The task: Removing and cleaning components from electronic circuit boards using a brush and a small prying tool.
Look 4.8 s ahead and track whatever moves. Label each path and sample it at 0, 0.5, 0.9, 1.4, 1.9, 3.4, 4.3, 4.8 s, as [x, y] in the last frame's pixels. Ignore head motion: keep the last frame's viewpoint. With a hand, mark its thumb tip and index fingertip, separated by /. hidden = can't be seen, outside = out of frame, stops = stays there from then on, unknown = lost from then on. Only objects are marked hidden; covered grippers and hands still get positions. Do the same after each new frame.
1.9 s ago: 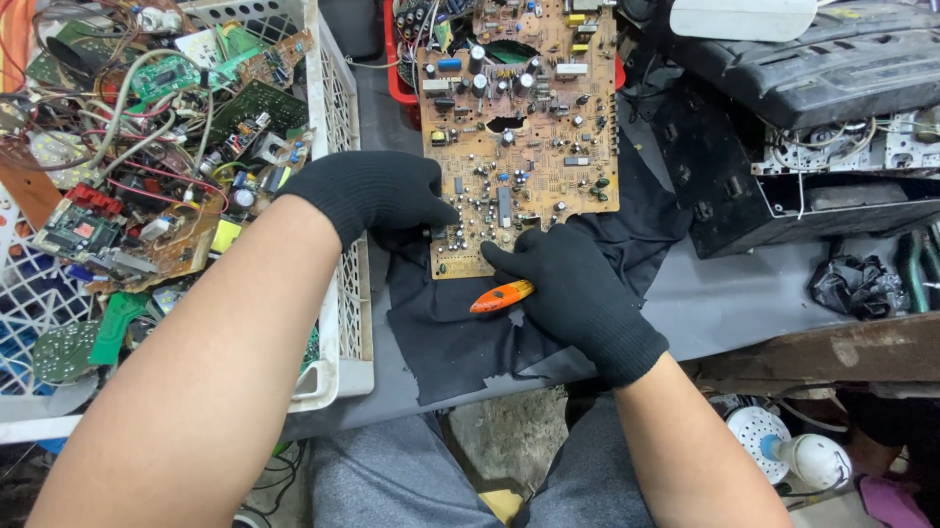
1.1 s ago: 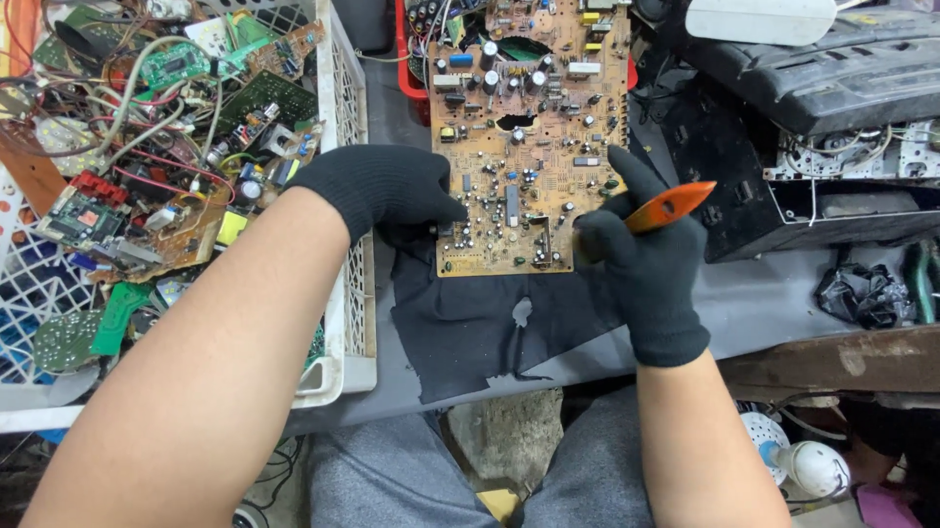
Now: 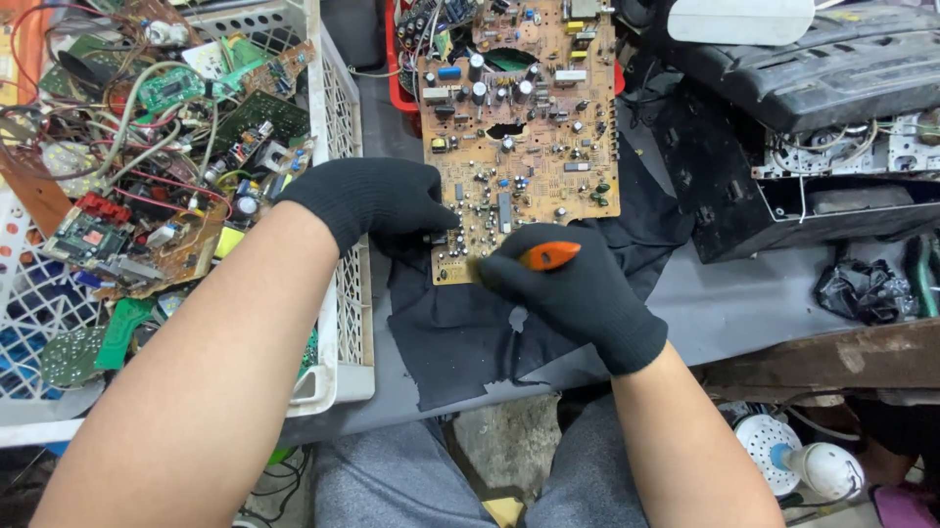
orange-handled brush: [526, 261] [562, 254] [571, 252] [552, 234] [569, 234] [630, 229] [644, 171] [675, 163]
left hand: [451, 220]/[424, 216] [452, 228]/[423, 222] [455, 234]/[415, 235] [458, 230]/[421, 231] [462, 220]/[421, 226] [467, 217]/[433, 225] stops
right hand: [483, 262]/[494, 266] [522, 234]/[529, 242] [529, 235]/[533, 235] [536, 231]/[536, 219] [548, 219]/[541, 227] [626, 197]/[613, 226] [647, 132]/[629, 173] [690, 138]/[668, 162]

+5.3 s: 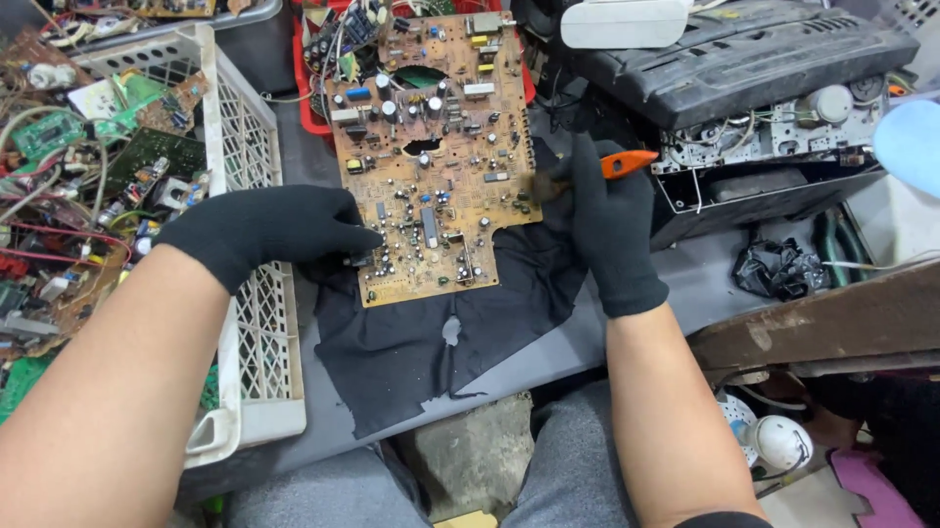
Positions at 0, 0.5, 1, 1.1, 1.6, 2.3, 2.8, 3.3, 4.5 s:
orange-handled brush: [590, 172] [592, 158] [568, 151] [579, 162] [559, 177] [535, 172] [538, 179] [541, 167] [510, 184]
right hand: [581, 135]/[569, 169] [580, 132]/[575, 153] [564, 132]/[549, 158] [567, 124]/[559, 158] [537, 188]/[545, 177] [518, 188]/[526, 176] [527, 211]/[526, 184] [525, 192]/[528, 176] [483, 174]/[479, 164]

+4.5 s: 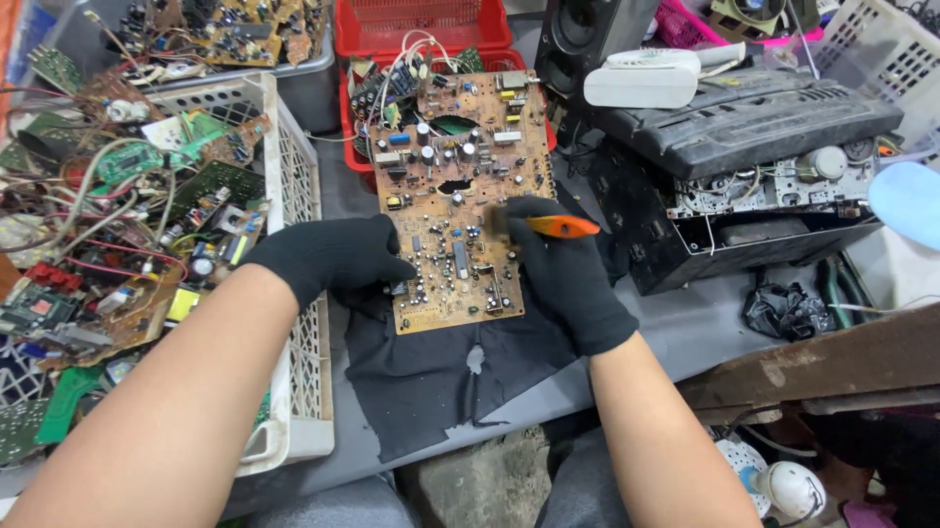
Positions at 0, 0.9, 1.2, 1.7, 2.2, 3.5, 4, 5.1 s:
orange-handled brush: [538, 224] [524, 200] [518, 184] [518, 166] [500, 152] [428, 193] [430, 186] [566, 143]
left hand: [411, 267]/[380, 269] [412, 273]/[388, 267] [410, 274]/[387, 263] [407, 265]/[386, 258] [405, 259]/[387, 255] [407, 269]/[365, 275] [407, 264]/[362, 286] [395, 293]/[373, 289]
right hand: [514, 215]/[510, 206] [505, 201]/[511, 215] [491, 184]/[493, 190] [495, 171]/[507, 194] [474, 137]/[476, 147] [399, 200]/[413, 203] [395, 186]/[410, 183] [544, 136]/[548, 134]

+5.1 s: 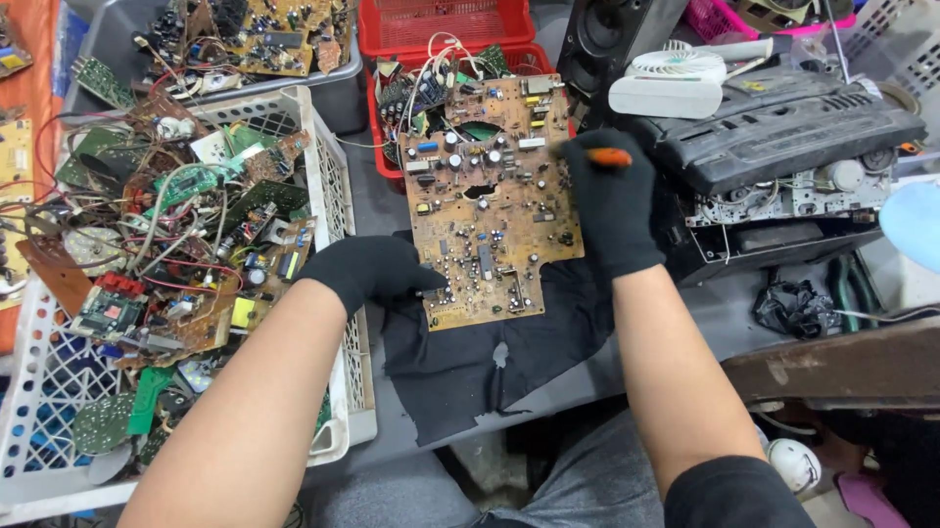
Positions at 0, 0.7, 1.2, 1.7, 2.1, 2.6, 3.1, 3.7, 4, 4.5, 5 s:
orange-handled brush: [590, 154] [572, 111] [516, 89] [509, 79] [489, 106] [551, 92] [565, 76] [580, 89] [582, 102] [591, 133] [610, 177]
left hand: [430, 298]/[407, 291] [442, 284]/[404, 283] [448, 281]/[406, 277] [418, 290]/[410, 285] [444, 284]/[414, 284] [447, 282]/[405, 277] [446, 281]/[403, 283] [440, 283]/[401, 288] [439, 282]/[400, 289] [443, 283]/[405, 267] [443, 289]/[412, 267]
right hand: [569, 147]/[573, 144] [551, 110]/[556, 107] [493, 97]/[503, 110] [484, 78]/[491, 77] [463, 108]/[473, 97] [532, 95]/[528, 91] [545, 81]/[543, 79] [563, 82]/[580, 118] [567, 109]/[553, 99] [565, 155]/[558, 153] [584, 167]/[581, 158]

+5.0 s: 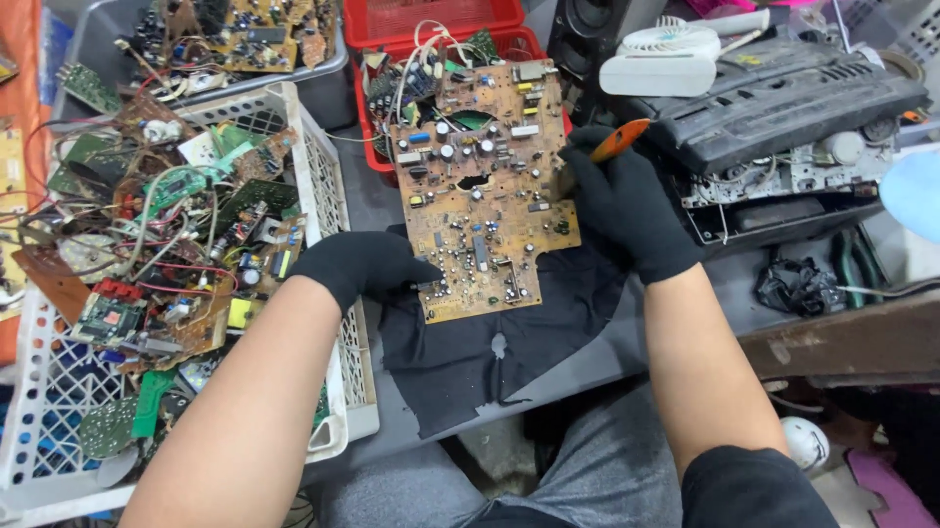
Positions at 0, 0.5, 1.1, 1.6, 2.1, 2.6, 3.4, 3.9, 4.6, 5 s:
orange-handled brush: [599, 157] [576, 179] [583, 200] [572, 210] [552, 221] [555, 241] [545, 244] [553, 255] [512, 238] [487, 268]
left hand: [435, 279]/[405, 259] [430, 285]/[410, 260] [424, 288]/[410, 262] [419, 287]/[411, 261] [415, 289]/[412, 265] [411, 290]/[414, 268] [407, 296]/[417, 282] [399, 298]/[409, 284] [420, 301]/[405, 286] [436, 286]/[402, 285]
right hand: [572, 148]/[569, 138] [544, 184]/[542, 186] [553, 205]/[547, 202] [546, 208]/[537, 203] [530, 222]/[520, 207] [524, 250]/[514, 244] [523, 249]/[514, 235] [523, 264]/[511, 259] [485, 240]/[485, 238] [465, 281]/[470, 279]

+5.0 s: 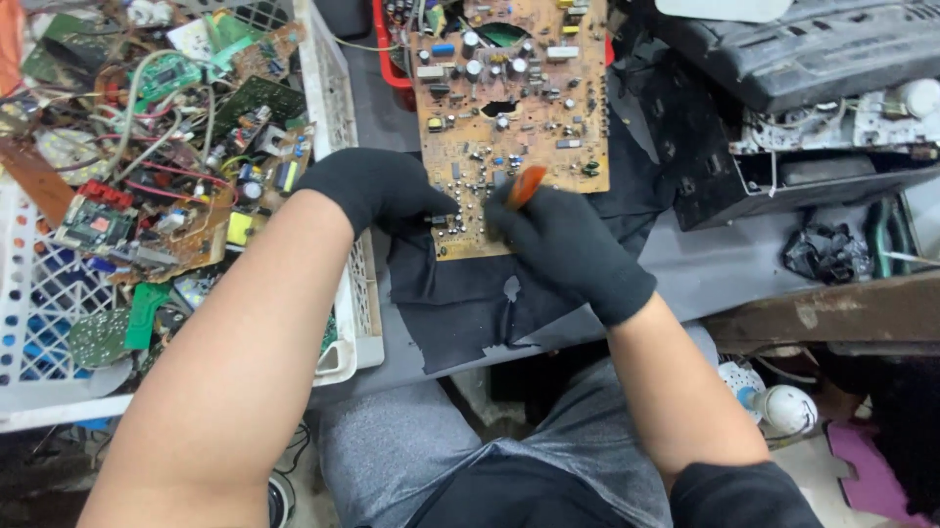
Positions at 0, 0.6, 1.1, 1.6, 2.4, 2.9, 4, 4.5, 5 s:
orange-handled brush: [515, 199] [512, 177] [499, 173] [496, 173] [477, 121] [489, 96] [478, 184] [482, 188] [484, 171]
left hand: [457, 214]/[419, 213] [455, 214]/[417, 215] [453, 207]/[415, 210] [453, 207]/[415, 212] [453, 230]/[417, 210] [447, 240]/[416, 203] stops
right hand: [492, 211]/[495, 211] [488, 174]/[482, 168] [468, 191]/[471, 190] [465, 183]/[464, 190] [448, 120]/[450, 118] [459, 99]/[469, 111] [449, 187]/[448, 183] [450, 200]/[451, 197] [451, 182]/[451, 184]

